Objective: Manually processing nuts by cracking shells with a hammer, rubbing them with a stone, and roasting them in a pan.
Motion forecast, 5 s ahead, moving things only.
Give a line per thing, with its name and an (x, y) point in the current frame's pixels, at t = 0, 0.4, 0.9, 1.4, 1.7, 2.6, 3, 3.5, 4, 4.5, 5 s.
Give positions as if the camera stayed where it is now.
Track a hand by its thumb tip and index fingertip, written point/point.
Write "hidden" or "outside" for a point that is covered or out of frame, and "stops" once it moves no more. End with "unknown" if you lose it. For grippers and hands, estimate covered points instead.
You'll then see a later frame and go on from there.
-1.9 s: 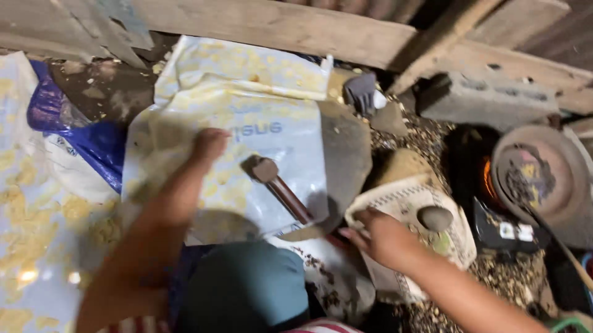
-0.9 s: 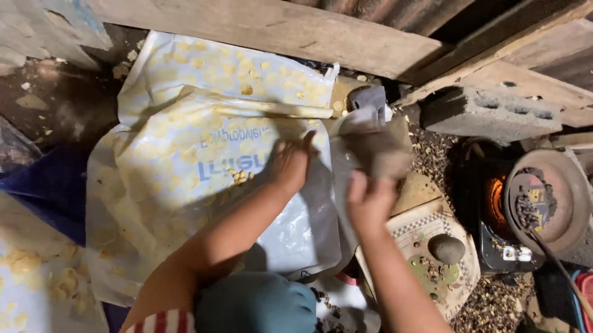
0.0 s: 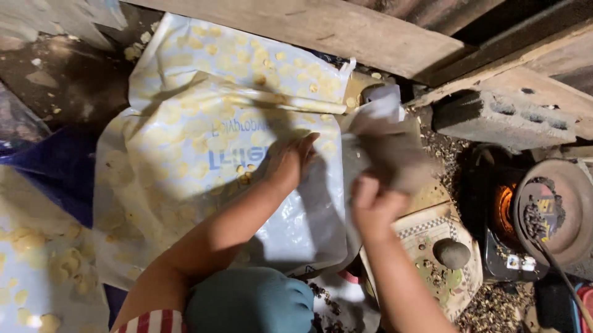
hammer with square metal head and brown handle: (389, 166) (337, 155) (335, 146) (360, 156) (308, 152) (295, 167) (297, 161) (290, 157) (271, 163) (288, 184) (282, 174)
left hand: (317, 148)/(314, 149) (257, 174)/(258, 164) (266, 163)/(266, 159) (297, 154)/(293, 151) (253, 171)/(254, 163) (257, 171)/(257, 157) (244, 180)/(242, 172) (250, 160)/(245, 155) (240, 181)/(233, 176) (251, 177)/(250, 164) (234, 172)/(233, 166)
right hand: (369, 168)/(366, 194) (330, 167)/(346, 169) (325, 161)/(340, 155) (349, 157)/(355, 134) (305, 167)/(322, 165) (297, 184)/(315, 184) (288, 178)/(307, 175) (278, 170)/(287, 180) (271, 175)/(291, 169) (287, 195)/(300, 189) (278, 192)/(295, 187)

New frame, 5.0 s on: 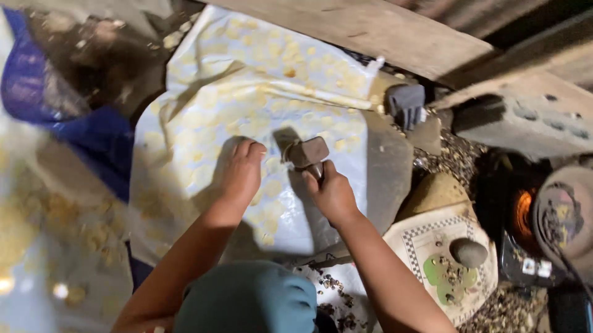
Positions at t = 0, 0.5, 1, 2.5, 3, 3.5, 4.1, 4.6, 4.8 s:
hammer with square metal head and brown handle: (311, 159) (477, 173) (388, 162) (346, 210) stops
round grey stone: (468, 252) (468, 252) (468, 252) (468, 252) (468, 252) (468, 252) (466, 255) (467, 296) (463, 283)
handful of roasted nuts: hidden hidden hidden hidden (573, 237) (538, 212) (441, 257) (448, 265) (450, 273)
left hand: (263, 157)/(263, 151) (353, 163)/(357, 142) (276, 144)/(267, 119) unknown
right hand: (305, 178)/(320, 175) (439, 177)/(421, 206) (370, 174)/(386, 180) (450, 286)/(456, 270) (566, 243)/(584, 247) (538, 214)/(541, 217) (478, 277)/(488, 254) (476, 311)/(487, 297) (475, 299)/(488, 284)

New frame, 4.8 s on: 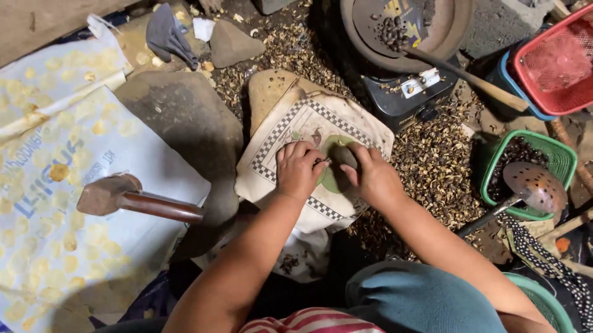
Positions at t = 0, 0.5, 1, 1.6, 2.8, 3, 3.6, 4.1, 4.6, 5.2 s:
round grey stone: (344, 159) (336, 148) (323, 156) (320, 149) (319, 143) (319, 139) (314, 146) (313, 141) (313, 147) (313, 151)
handful of roasted nuts: (320, 162) (305, 160) (305, 157) hidden (292, 158) (291, 158) (289, 156) (287, 154) (289, 154) (293, 152)
left hand: (324, 166)/(320, 158) (305, 163)/(306, 155) (305, 160)/(305, 150) (308, 161)/(304, 150) (293, 164)/(294, 151) (292, 163)/(291, 154) (302, 163)/(297, 151) (289, 158)/(288, 150) (290, 159)/(289, 149) (295, 157)/(293, 149)
right hand: (346, 170)/(351, 147) (334, 158)/(336, 139) (325, 168)/(323, 143) (323, 166)/(322, 141) (319, 151)/(322, 131) (318, 148)/(321, 130) (315, 156)/(318, 129) (315, 150)/(319, 131) (317, 157)/(319, 134) (319, 167)/(317, 144)

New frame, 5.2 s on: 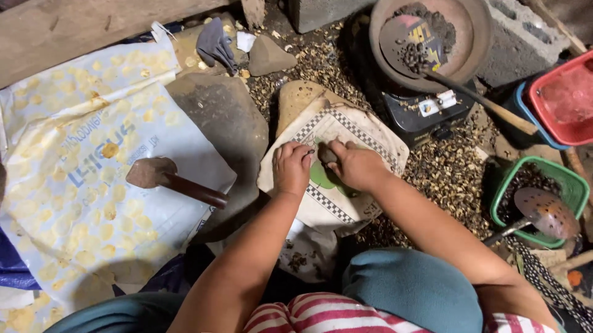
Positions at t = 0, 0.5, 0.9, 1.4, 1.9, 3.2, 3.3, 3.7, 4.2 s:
round grey stone: (328, 154) (323, 148) (323, 152) (319, 142) (329, 135) (343, 134) stops
handful of roasted nuts: (310, 153) hidden hidden hidden (321, 164) (328, 166) (328, 165) (337, 168) (346, 168)
left hand: (312, 158)/(311, 149) (303, 161)/(305, 155) (306, 154)/(306, 137) (311, 164)/(300, 140) (310, 166)/(300, 143) (323, 182)/(320, 180) (326, 186)/(321, 179) (326, 184)/(319, 181) (330, 164)/(325, 159)
right hand: (333, 167)/(333, 147) (325, 163)/(325, 142) (325, 163)/(324, 143) (322, 154)/(325, 136) (333, 150)/(326, 129) (348, 171)/(352, 171) (344, 173)/(345, 174) (357, 176)/(358, 171) (362, 195)/(363, 184)

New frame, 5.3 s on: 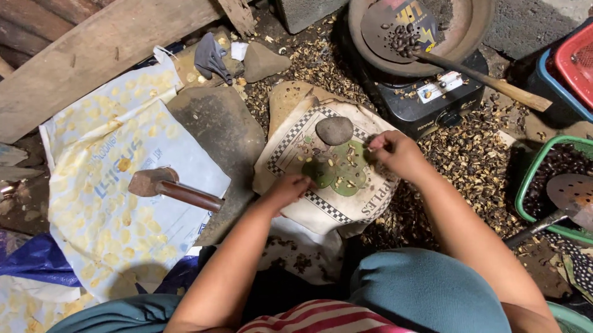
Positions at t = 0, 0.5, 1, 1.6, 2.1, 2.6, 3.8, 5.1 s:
hammer with square metal head and brown handle: (171, 189) (171, 189) (171, 189) (171, 189) (172, 192) (202, 168) (126, 118) (170, 143)
handful of roasted nuts: (339, 166) (328, 159) (332, 164) (303, 190) (56, 187) hidden hidden hidden
left hand: (307, 181)/(309, 185) (299, 156)/(303, 155) (310, 157)/(310, 157) (307, 170)/(312, 174) (32, 173)/(46, 160) (179, 155)/(180, 148) (168, 161)/(161, 158) (139, 171)/(136, 164)
right hand: (373, 160)/(369, 154) (349, 171)/(348, 166) (340, 165)/(334, 161) (317, 180)/(316, 160) (171, 194)/(180, 173) (186, 180)/(206, 168) (112, 143)/(123, 156) (158, 159)/(176, 147)

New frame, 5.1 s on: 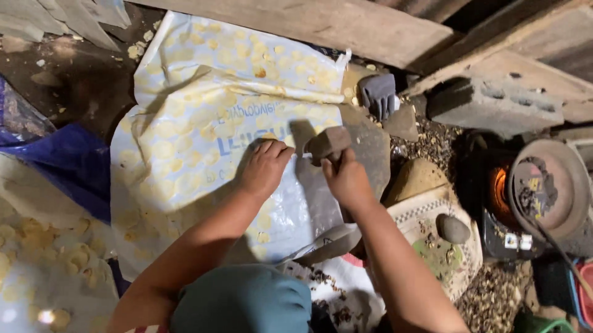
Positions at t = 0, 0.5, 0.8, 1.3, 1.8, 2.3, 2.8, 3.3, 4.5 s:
hammer with square metal head and brown handle: (332, 153) (381, 136) (325, 135) (351, 134) (315, 152) (345, 153) (393, 190) (358, 218) (360, 186)
left hand: (290, 158)/(294, 151) (304, 145)/(299, 146) (280, 156)/(281, 152) (295, 166)/(297, 150) (269, 180)/(270, 171) (298, 197)/(295, 192) (283, 198)/(284, 192) (292, 197)/(296, 193) (286, 180)/(292, 175)
right hand: (323, 164)/(342, 163) (359, 140)/(369, 139) (319, 149)/(335, 150) (337, 151)/(351, 149) (310, 166)/(327, 162) (332, 169)/(350, 169) (378, 200)/(388, 206) (348, 226)/(365, 228) (350, 199)/(364, 202)

